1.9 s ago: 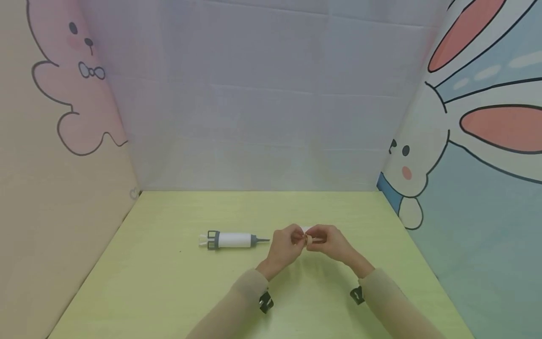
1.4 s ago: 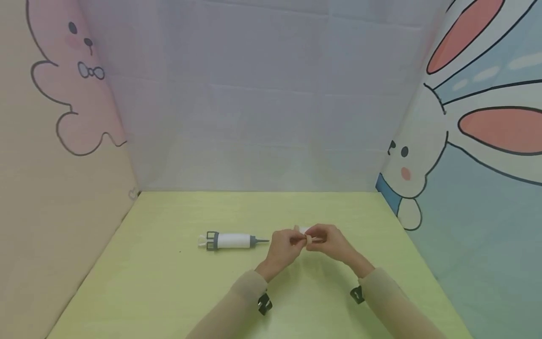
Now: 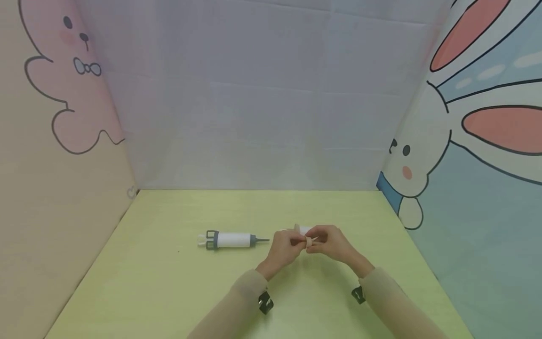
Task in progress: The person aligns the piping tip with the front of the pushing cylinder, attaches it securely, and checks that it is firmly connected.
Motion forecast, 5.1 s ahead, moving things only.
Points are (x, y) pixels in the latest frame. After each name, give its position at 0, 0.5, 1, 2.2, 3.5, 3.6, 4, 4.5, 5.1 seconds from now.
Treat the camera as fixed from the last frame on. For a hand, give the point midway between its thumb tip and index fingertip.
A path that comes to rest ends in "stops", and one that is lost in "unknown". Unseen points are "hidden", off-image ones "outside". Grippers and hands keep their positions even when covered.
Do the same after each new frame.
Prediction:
beige piping tip with collar: (310, 242) (316, 243) (317, 245) (321, 245) (315, 235) (314, 235) stops
white pushing cylinder with beige plunger: (304, 230) (304, 230) (307, 233) (298, 224) (285, 232) stops
left hand: (307, 241) (298, 229) (304, 230) (293, 223) (279, 232) stops
right hand: (305, 243) (311, 244) (314, 247) (316, 246) (309, 237) stops

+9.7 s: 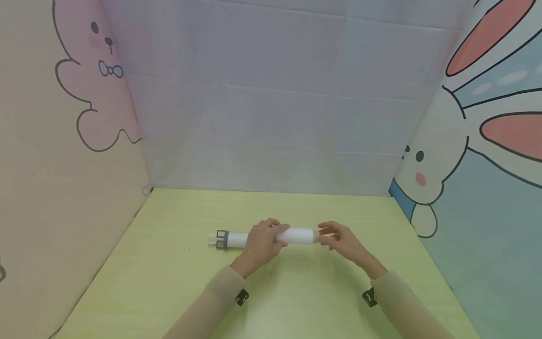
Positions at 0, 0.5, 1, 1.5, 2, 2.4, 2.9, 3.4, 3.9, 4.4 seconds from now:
beige piping tip with collar: (318, 236) (320, 237) (318, 236) (320, 236) (318, 235) (319, 234) (322, 236) (331, 233) (340, 236) (342, 240)
white pushing cylinder with beige plunger: (292, 235) (292, 235) (292, 235) (292, 234) (291, 234) (293, 233) (296, 235) (307, 232) (317, 235) (318, 239)
left hand: (287, 236) (287, 235) (288, 235) (287, 235) (287, 235) (288, 234) (291, 235) (301, 232) (310, 234) (312, 239)
right hand: (317, 233) (314, 238) (316, 236) (315, 238) (313, 236) (313, 235) (317, 237) (325, 233) (334, 233) (336, 238)

